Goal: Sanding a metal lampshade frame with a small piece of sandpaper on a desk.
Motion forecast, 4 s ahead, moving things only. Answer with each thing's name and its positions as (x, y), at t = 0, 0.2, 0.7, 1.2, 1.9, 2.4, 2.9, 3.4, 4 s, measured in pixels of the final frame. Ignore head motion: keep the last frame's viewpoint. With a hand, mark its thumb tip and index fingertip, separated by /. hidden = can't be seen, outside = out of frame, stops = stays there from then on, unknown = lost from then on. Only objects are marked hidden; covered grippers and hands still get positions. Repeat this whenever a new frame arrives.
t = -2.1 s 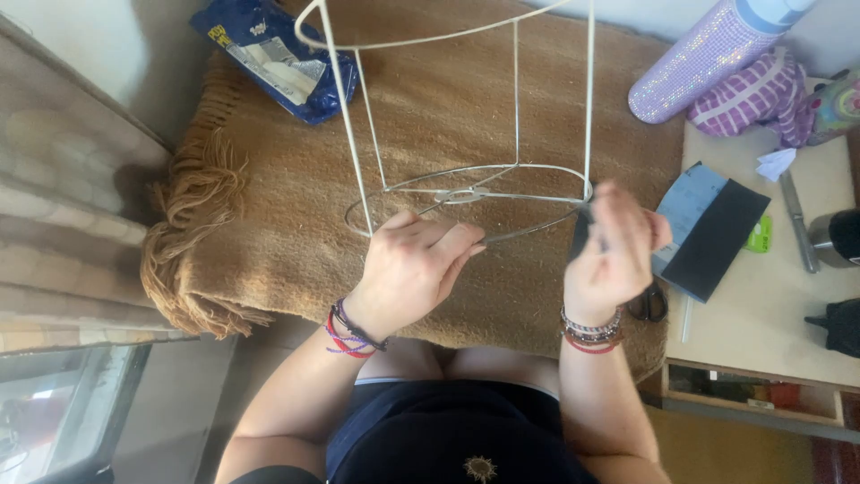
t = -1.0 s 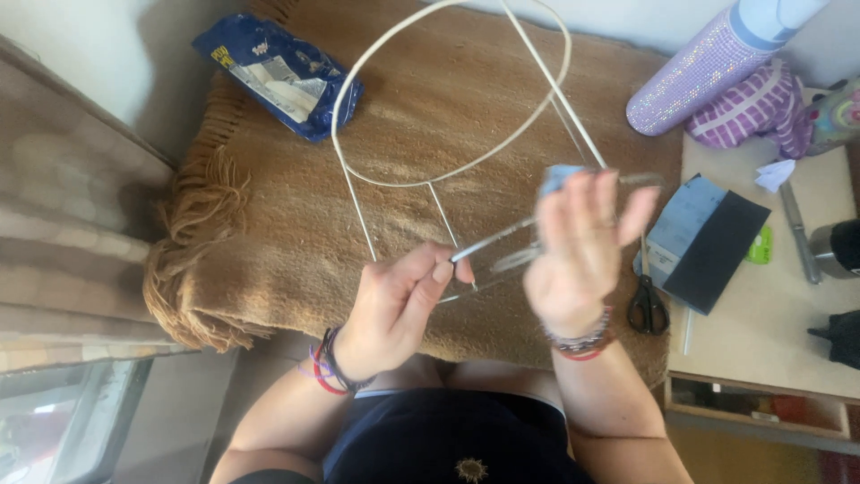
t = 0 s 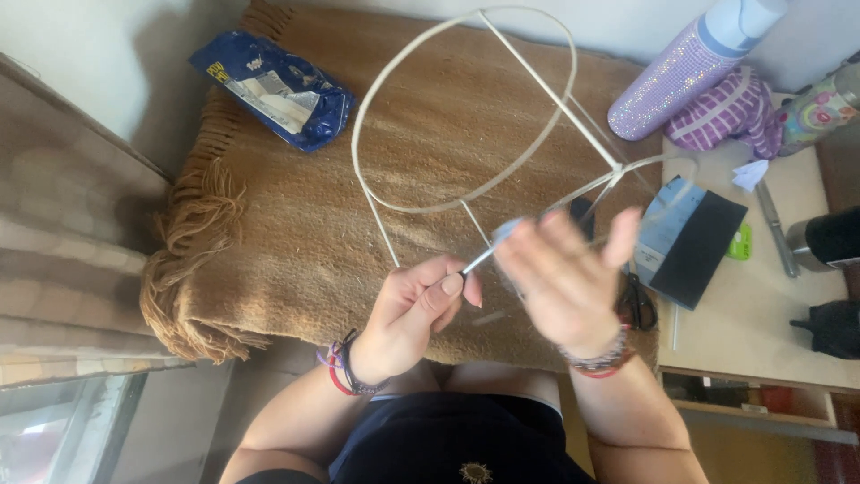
white wire lampshade frame: (511, 168) (573, 245) (450, 232) (447, 251) (464, 164) (441, 171) (416, 164) (417, 167) (430, 162)
small blue-backed sandpaper piece: (512, 245) (552, 195) (397, 209) (400, 323) (492, 285) (509, 272) (470, 289) (494, 267) (488, 275)
left hand: (455, 275)/(476, 301) (452, 276)/(476, 299) (386, 295)/(402, 300) (332, 181)/(373, 179) (410, 255)/(433, 265) (423, 280)/(466, 243) (394, 291)/(457, 246) (396, 286)/(458, 243) (403, 275)/(467, 239)
right hand: (516, 253)/(495, 252) (554, 220)/(530, 199) (431, 221)/(387, 200) (430, 326)/(390, 311) (501, 291)/(484, 272) (517, 280)/(500, 262) (492, 300)/(467, 287) (502, 287)/(478, 268) (500, 289)/(476, 265)

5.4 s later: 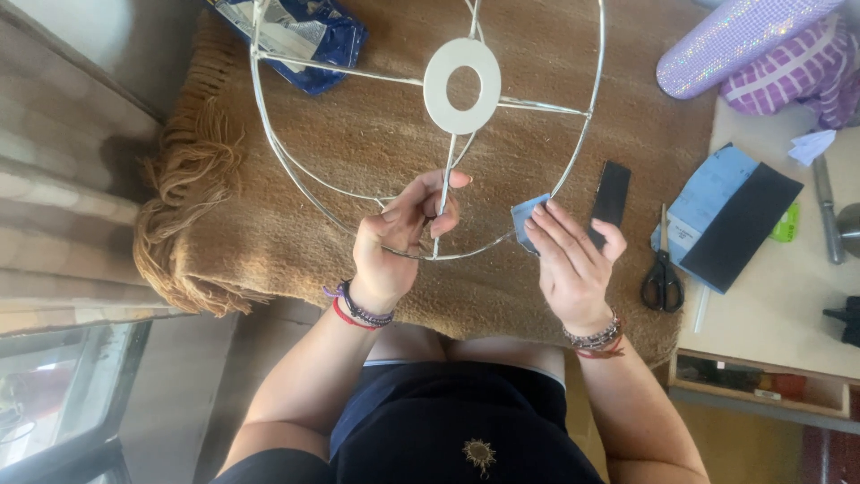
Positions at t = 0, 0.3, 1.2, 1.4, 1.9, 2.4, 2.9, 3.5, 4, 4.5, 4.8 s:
white wire lampshade frame: (430, 87) (428, 84) (453, 102) (458, 103) (478, 117) (464, 108) (468, 101) (469, 97) (458, 93) (450, 87) (425, 84)
small blue-backed sandpaper piece: (532, 221) (492, 245) (559, 243) (542, 253) (511, 291) (496, 290) (523, 275) (496, 282) (508, 271) (476, 275) (473, 273)
left hand: (393, 218)/(465, 179) (396, 219)/(465, 176) (426, 241)/(486, 198) (432, 243)/(491, 205) (439, 243)/(500, 211) (418, 233)/(492, 206) (412, 223)/(486, 196) (406, 220)/(485, 194) (391, 216)/(478, 186) (393, 216)/(472, 178) (391, 217)/(464, 169)
right hand: (529, 246)/(513, 238) (506, 257)/(489, 248) (553, 243)/(538, 233) (531, 259)/(517, 247) (519, 283)/(496, 273) (509, 296)/(483, 277) (516, 267)/(498, 266) (507, 274)/(481, 270) (499, 271)/(478, 265) (483, 266)/(463, 259) (475, 263)/(457, 254)

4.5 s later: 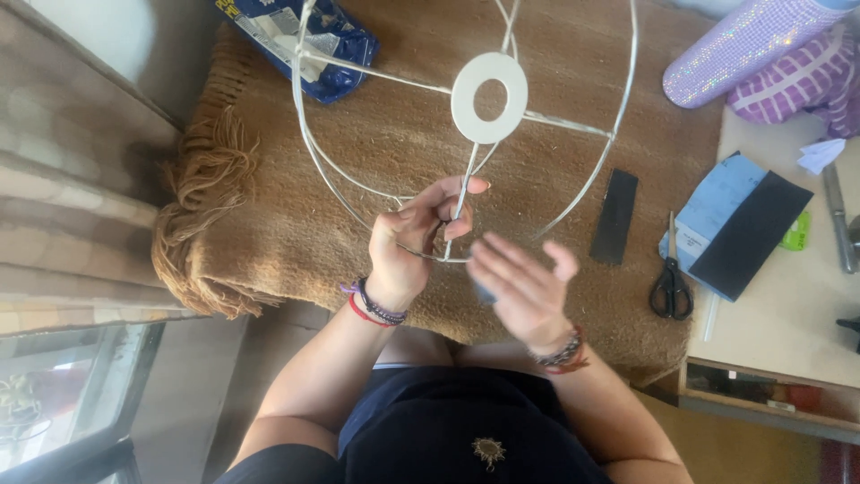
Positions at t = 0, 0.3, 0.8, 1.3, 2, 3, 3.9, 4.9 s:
white wire lampshade frame: (460, 97) (435, 94) (430, 89) (480, 107) (540, 116) (526, 122) (471, 129) (481, 122)
small blue-backed sandpaper piece: (484, 280) (480, 278) (476, 273) (551, 241) (626, 245) (580, 223) (638, 310) (635, 229)
left hand: (403, 221)/(481, 185) (402, 222)/(473, 176) (393, 215)/(463, 170) (449, 237)/(509, 209) (497, 278)/(531, 252) (445, 297)/(526, 241) (387, 311)/(490, 263) (398, 279)/(490, 239)
right hand: (491, 271)/(471, 265) (483, 268)/(465, 259) (489, 263)/(466, 249) (561, 243)/(538, 227) (625, 242)/(619, 225) (585, 230)/(559, 211) (630, 328)/(621, 322) (649, 250)/(610, 225)

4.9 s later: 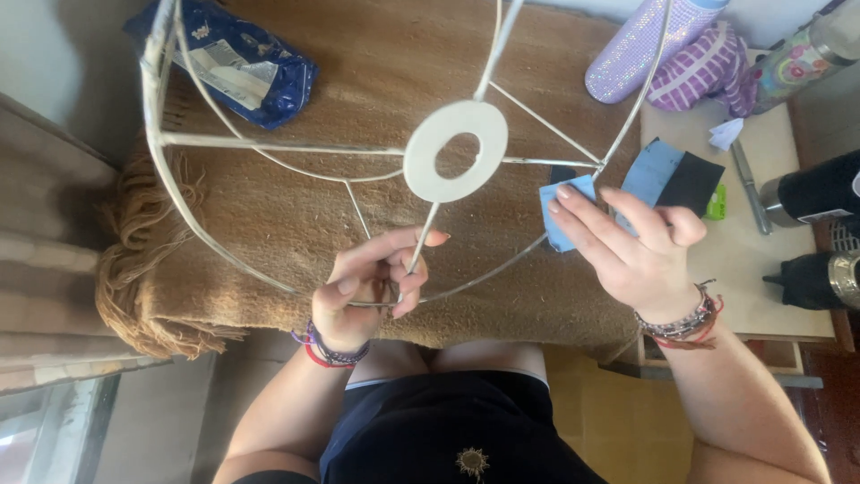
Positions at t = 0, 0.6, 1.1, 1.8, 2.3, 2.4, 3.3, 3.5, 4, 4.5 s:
white wire lampshade frame: (410, 128) (405, 130) (405, 127) (399, 118) (406, 124) (413, 128) (422, 127) (425, 125) (432, 123) (436, 125)
small blue-backed sandpaper piece: (567, 212) (532, 236) (487, 282) (457, 289) (497, 266) (474, 292) (578, 218) (594, 214) (478, 221) (499, 208)
left hand: (349, 284)/(436, 236) (355, 291)/(439, 241) (357, 288)/(440, 238) (356, 277)/(436, 220) (369, 284)/(447, 228) (371, 279)/(453, 228) (349, 213)/(420, 156) (356, 208)/(424, 152) (366, 198)/(433, 147) (374, 192)/(438, 143)
right hand: (582, 230)/(545, 212) (560, 247)/(518, 226) (534, 274)/(488, 255) (501, 284)/(461, 266) (517, 271)/(483, 252) (501, 286)/(469, 270) (595, 227)/(581, 212) (603, 225)/(596, 197) (515, 233)/(481, 220) (522, 218)/(493, 194)

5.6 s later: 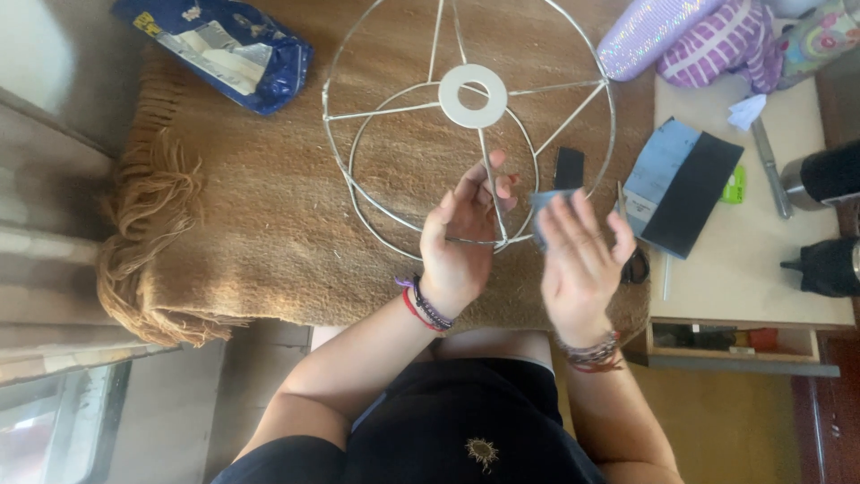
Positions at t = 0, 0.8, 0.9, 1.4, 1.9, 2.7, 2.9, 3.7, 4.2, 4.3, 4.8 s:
white wire lampshade frame: (461, 124) (466, 121) (463, 122) (462, 128) (466, 129) (476, 137) (480, 136) (490, 145) (489, 148) stops
small blue-backed sandpaper piece: (551, 215) (574, 206) (630, 218) (564, 270) (580, 223) (568, 247) (572, 250) (584, 261) (571, 270) (569, 266) (622, 247)
left hand: (449, 196)/(498, 152) (450, 199)/(496, 160) (456, 222)/(486, 189) (477, 244)/(466, 234) (488, 211)/(482, 197) (508, 247)/(501, 241) (510, 246)/(503, 242) (523, 251)/(499, 259) (524, 254)/(496, 266) (521, 256)/(497, 266) (510, 260)/(493, 263)
right hand: (541, 234)/(530, 211) (578, 229)/(564, 219) (637, 222)/(626, 211) (573, 247)/(575, 252) (578, 225)/(585, 205) (567, 223)/(552, 256) (558, 225)/(545, 258) (568, 232)/(552, 273) (557, 241)/(545, 278) (577, 233)/(558, 275) (622, 220)/(603, 264)

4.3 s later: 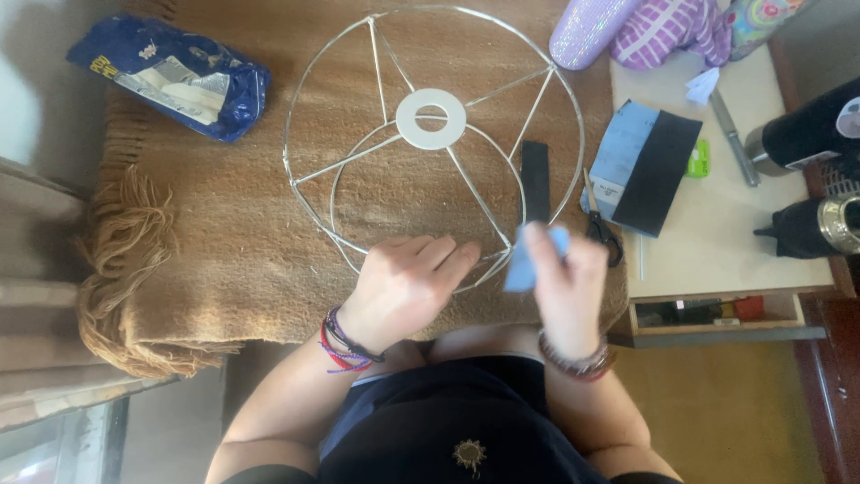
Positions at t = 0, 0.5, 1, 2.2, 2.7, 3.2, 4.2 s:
white wire lampshade frame: (433, 151) (430, 152) (368, 153) (365, 143) stops
small blue-backed sandpaper piece: (533, 257) (584, 233) (458, 250) (386, 275) (383, 274) (389, 265) (383, 279)
left hand: (479, 252)/(459, 264) (468, 256)/(454, 261) (350, 280)/(341, 252) (381, 272)/(344, 254) (383, 270)/(341, 256) (386, 268)/(342, 253) (375, 273)/(342, 251)
right hand: (536, 224)/(525, 266) (581, 206)/(569, 252) (462, 248)/(467, 240) (383, 272)/(376, 258) (401, 273)/(379, 260) (397, 261)/(383, 249) (385, 274)/(375, 258)

